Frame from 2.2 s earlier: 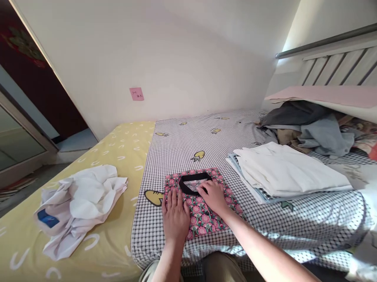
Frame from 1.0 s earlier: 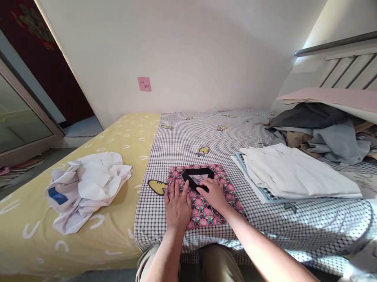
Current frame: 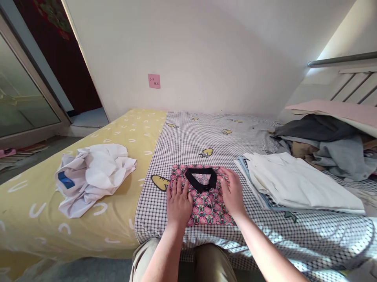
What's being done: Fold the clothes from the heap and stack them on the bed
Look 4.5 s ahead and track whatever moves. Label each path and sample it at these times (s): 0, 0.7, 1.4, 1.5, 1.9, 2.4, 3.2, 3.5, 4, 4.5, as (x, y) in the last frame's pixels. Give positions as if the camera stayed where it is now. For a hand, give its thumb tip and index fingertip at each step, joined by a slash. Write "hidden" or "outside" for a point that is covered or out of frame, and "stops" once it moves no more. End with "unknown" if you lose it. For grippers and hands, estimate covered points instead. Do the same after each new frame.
left hand: (188, 192)/(187, 180) (185, 205)/(187, 191) (162, 216)/(168, 211) (163, 216)/(171, 213) (177, 221)/(177, 212) (184, 222)/(182, 224) (175, 210)/(174, 225) stops
right hand: (220, 178)/(217, 168) (201, 199)/(196, 188) (202, 197)/(198, 187) stops

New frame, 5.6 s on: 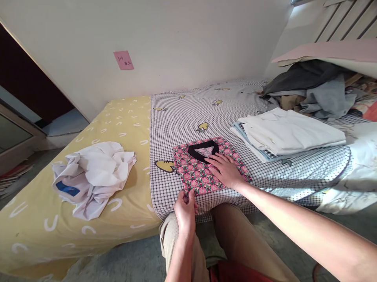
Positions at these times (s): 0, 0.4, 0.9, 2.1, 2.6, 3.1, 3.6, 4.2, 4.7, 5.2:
left hand: (193, 189)/(190, 200) (189, 187)/(189, 200) stops

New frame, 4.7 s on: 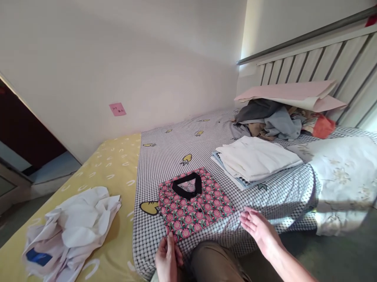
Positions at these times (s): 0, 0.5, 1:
right hand: (247, 210)/(246, 209) (232, 212)/(228, 217) (229, 205)/(232, 213)

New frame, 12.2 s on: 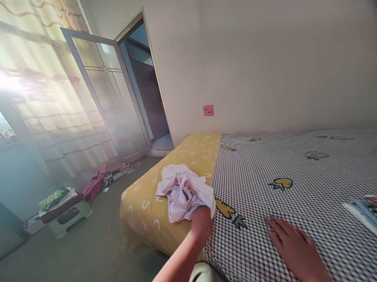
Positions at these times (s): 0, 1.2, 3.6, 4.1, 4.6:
white garment: (200, 192) (199, 198) hidden (251, 258) (254, 255)
left hand: (206, 213)/(207, 211) (165, 194)/(155, 184) (225, 222)/(238, 220) outside outside/(241, 276)

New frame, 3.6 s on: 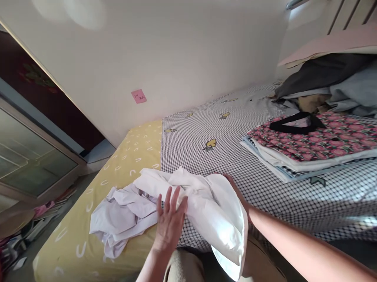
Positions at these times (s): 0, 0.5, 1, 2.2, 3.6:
white garment: hidden (205, 223) (206, 219) (219, 222) (258, 253)
left hand: (176, 210)/(186, 200) (198, 265)/(205, 256) (197, 255)/(202, 243) outside/(228, 280) (207, 246)/(204, 235)

